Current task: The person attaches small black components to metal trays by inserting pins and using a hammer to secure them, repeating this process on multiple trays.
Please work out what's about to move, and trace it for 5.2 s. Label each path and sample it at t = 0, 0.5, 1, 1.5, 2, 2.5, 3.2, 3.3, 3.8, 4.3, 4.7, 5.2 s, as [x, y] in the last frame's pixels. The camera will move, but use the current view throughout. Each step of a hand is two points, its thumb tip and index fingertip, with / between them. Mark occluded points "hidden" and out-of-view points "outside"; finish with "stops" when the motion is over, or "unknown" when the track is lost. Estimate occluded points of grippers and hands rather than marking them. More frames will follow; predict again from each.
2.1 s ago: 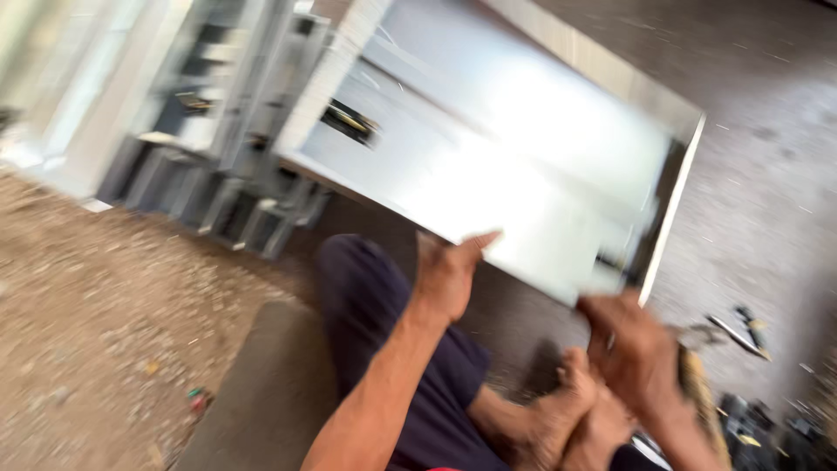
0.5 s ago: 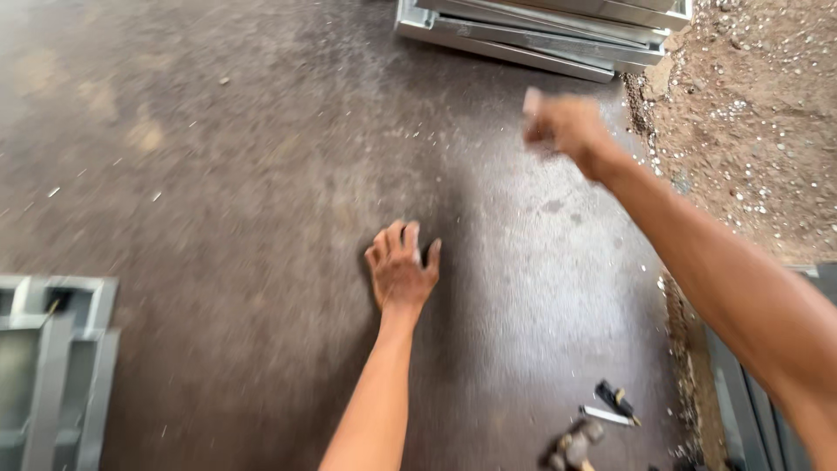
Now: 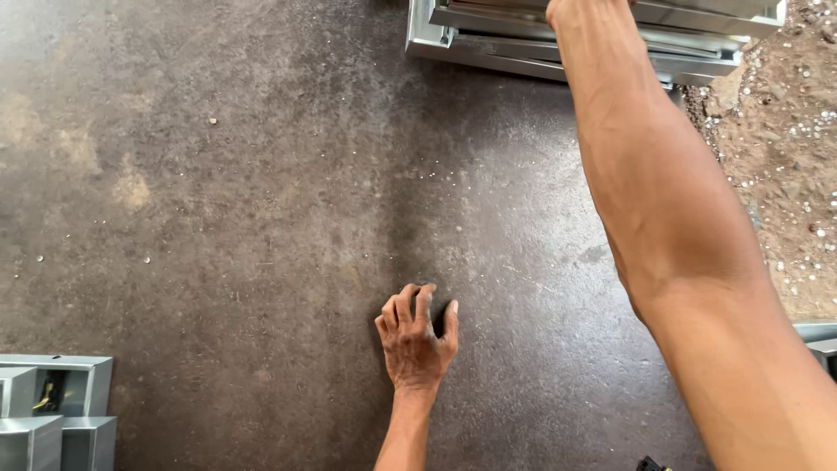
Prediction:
galvanized metal tray: [628, 13] [600, 62] [573, 110] [590, 215] [611, 404] outside outside stops
left hand: [451, 304]/[428, 286] [449, 304]/[427, 288] [439, 314]/[416, 297] [521, 345]/[512, 293] outside outside outside outside outside outside outside outside

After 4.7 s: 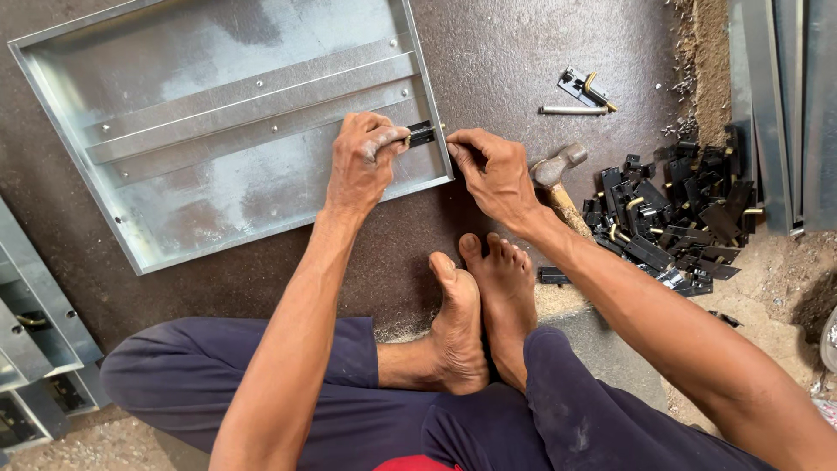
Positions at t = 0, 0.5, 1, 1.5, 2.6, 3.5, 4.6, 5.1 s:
wooden-handled hammer: [573, 216] [573, 216] [573, 216] [570, 213] [524, 139] [568, 187] [632, 183] [563, 193]
black latch with brass bolt: [413, 136] [418, 133] [439, 123] [448, 112] [443, 110] stops
thin silver rod punch: [573, 110] [573, 110] [573, 110] [573, 110] [573, 110] [426, 84] [516, 180] [516, 180]
thick dark steel punch: [526, 225] [526, 225] [526, 225] [526, 225] [526, 225] [526, 225] [560, 211] [444, 81]
steel nail: [373, 148] [372, 147] [389, 136] [397, 129] [408, 117] hidden hidden hidden
left hand: [402, 142]/[407, 133] [406, 149]/[402, 131] [427, 138]/[424, 123] [439, 128]/[433, 112] [432, 118]/[427, 109] [440, 97]/[446, 76] [542, 222]/[563, 211] [442, 90]/[450, 63]
right hand: [452, 148]/[450, 138] [456, 121]/[455, 112] [457, 138]/[464, 133] [562, 238]/[598, 212] [534, 191]/[542, 211] [585, 238]/[586, 266] [637, 238]/[628, 270] [581, 240]/[587, 278]

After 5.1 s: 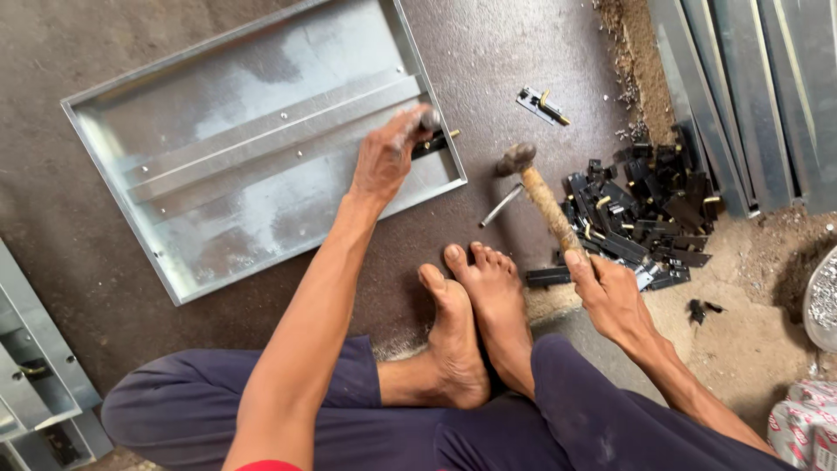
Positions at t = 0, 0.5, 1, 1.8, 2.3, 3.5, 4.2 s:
wooden-handled hammer: [549, 212] [741, 193] [716, 197] [573, 215] [592, 219] [592, 219] [497, 188]
black latch with brass bolt: [432, 144] [432, 144] [432, 144] [435, 145] [436, 145] [418, 122] [418, 122]
thick dark steel punch: [429, 122] [433, 129] [441, 129] [449, 149] [561, 236] [561, 236] hidden
steel nail: hidden hidden hidden hidden [394, 162] [396, 184] [404, 193]
left hand: [427, 129]/[433, 105] [426, 137]/[433, 116] [426, 137]/[436, 112] [446, 151]/[452, 129] [426, 162]/[421, 143] [414, 196]/[404, 182] [416, 196]/[411, 185]
right hand: [572, 256]/[582, 291] [602, 234]/[578, 224] [589, 244]/[575, 246] [591, 254]/[603, 263] [636, 104]/[642, 92] [582, 235]/[611, 213] [517, 247]/[525, 263]

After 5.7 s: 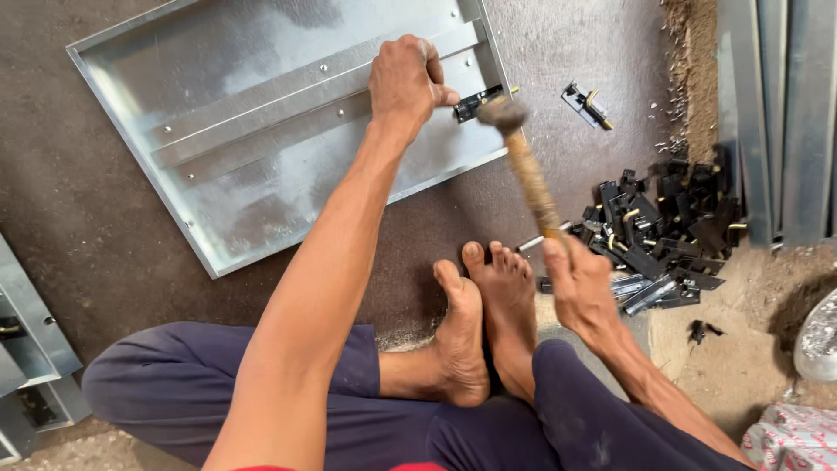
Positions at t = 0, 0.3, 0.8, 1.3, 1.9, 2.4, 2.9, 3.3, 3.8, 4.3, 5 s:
galvanized metal tray: [307, 97] [307, 97] [307, 97] [307, 97] [307, 97] [307, 97] [307, 97] [307, 97] [307, 97] [384, 188] [331, 156]
wooden-handled hammer: [531, 183] [516, 184] [648, 155] [601, 165] [554, 164] [546, 182] [523, 177] [512, 174] [605, 219] [605, 232] [605, 232]
black latch with brass bolt: [477, 105] [477, 105] [477, 105] [477, 105] [477, 105] [477, 105] [477, 105] [477, 105] [477, 105] [562, 151] [185, 130]
thin silver rod punch: [536, 241] [536, 241] [545, 224] [445, 97] [391, 45] hidden hidden hidden [532, 267] stops
steel nail: hidden hidden hidden hidden hidden [425, 37] [433, 25] [432, 20] hidden hidden hidden
left hand: [455, 94]/[433, 83] [456, 89]/[426, 83] [534, 210]/[547, 198] [458, 97]/[468, 84] [422, 58]/[415, 50] [456, 95]/[420, 54] [455, 97]/[419, 46] [460, 95]/[425, 44] [480, 87]/[444, 59] [478, 214]/[468, 201] [351, 251]/[340, 235]
right hand: [549, 238]/[551, 257] [544, 235]/[544, 251] [627, 243]/[603, 256] [614, 246]/[596, 268] [562, 236]/[562, 258] [555, 235]/[548, 251] [547, 229]/[541, 246] [552, 228]/[550, 244] [629, 267]/[649, 261] [522, 283]/[533, 247] [486, 213]/[481, 195]

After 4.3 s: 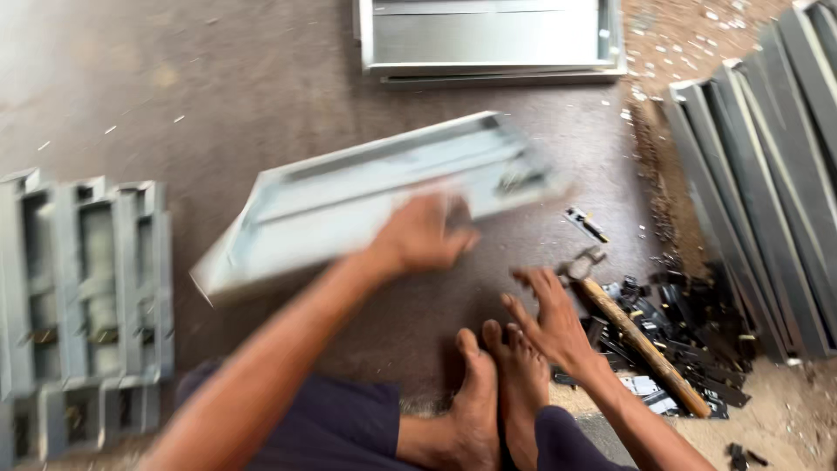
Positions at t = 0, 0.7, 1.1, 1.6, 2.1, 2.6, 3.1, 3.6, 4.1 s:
galvanized metal tray: [379, 203] [334, 181] stops
black latch with brass bolt: [523, 179] [238, 162] stops
black latch with brass bolt: [586, 225] [586, 225] [586, 225] [586, 225] [586, 225] [586, 225] [553, 159] [420, 125] [422, 119]
steel nail: hidden hidden [389, 256] hidden hidden hidden hidden [388, 164] [391, 162]
left hand: [456, 227]/[450, 220] [358, 264]/[351, 256] [413, 264]/[388, 255] [497, 243]/[490, 247] [568, 234]/[565, 245] [548, 222]/[551, 217] [537, 157]/[551, 154] [406, 156]/[409, 149] [419, 158]/[414, 142]
right hand: [507, 297]/[517, 267] [466, 229]/[460, 214] [631, 228]/[649, 216] [636, 228]/[648, 226] [635, 230]/[648, 228] [635, 239]/[637, 237] [607, 167]/[612, 163] [583, 160]/[588, 164] [465, 130]/[460, 122]

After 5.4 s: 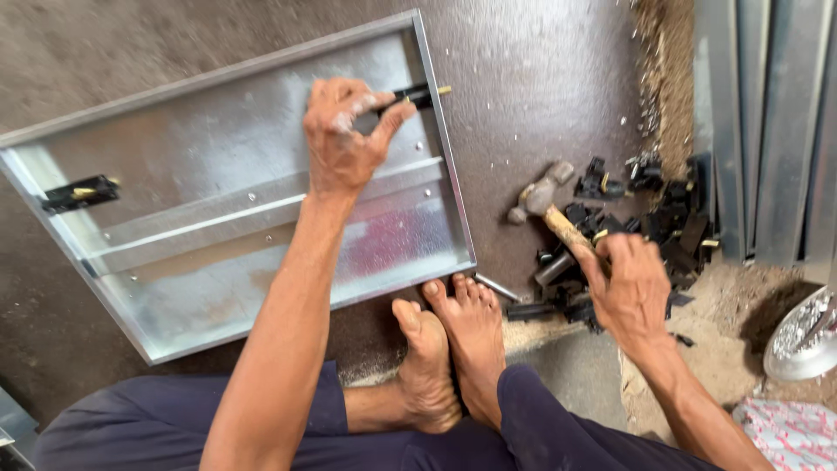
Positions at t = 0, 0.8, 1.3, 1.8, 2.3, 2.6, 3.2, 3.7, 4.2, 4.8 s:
wooden-handled hammer: [575, 238] [507, 185] [504, 142] [599, 140] [583, 177] [541, 186] [544, 122] [658, 154] [581, 171] [777, 166]
black latch with brass bolt: [408, 99] [402, 124] [398, 131] [416, 127] stops
thin silver rod punch: [497, 288] [497, 288] [497, 288] [497, 288] [412, 83] [404, 63] [415, 88] [500, 188] [561, 236] [561, 236]
thick dark steel punch: [555, 268] [555, 268] [555, 268] [555, 268] [555, 268] [555, 268] [555, 268] [555, 268] [411, 63] [430, 75]
steel nail: [356, 122] [378, 120] [382, 127] hidden hidden hidden hidden hidden hidden hidden
left hand: [412, 114]/[390, 98] [406, 115]/[389, 114] [401, 122]/[394, 119] [477, 224]/[481, 217] [408, 112]/[430, 92] [410, 64]/[415, 50] [415, 81]/[421, 59] [528, 221]/[521, 201] [412, 85]/[419, 53] [419, 78]/[438, 61]
right hand: [576, 253]/[603, 248] [537, 231]/[541, 236] [517, 197]/[516, 221] [620, 203]/[602, 232] [606, 247]/[593, 260] [559, 244]/[550, 249] [567, 212]/[573, 230] [659, 229]/[634, 261] [590, 240]/[576, 266] [657, 255]/[617, 248]

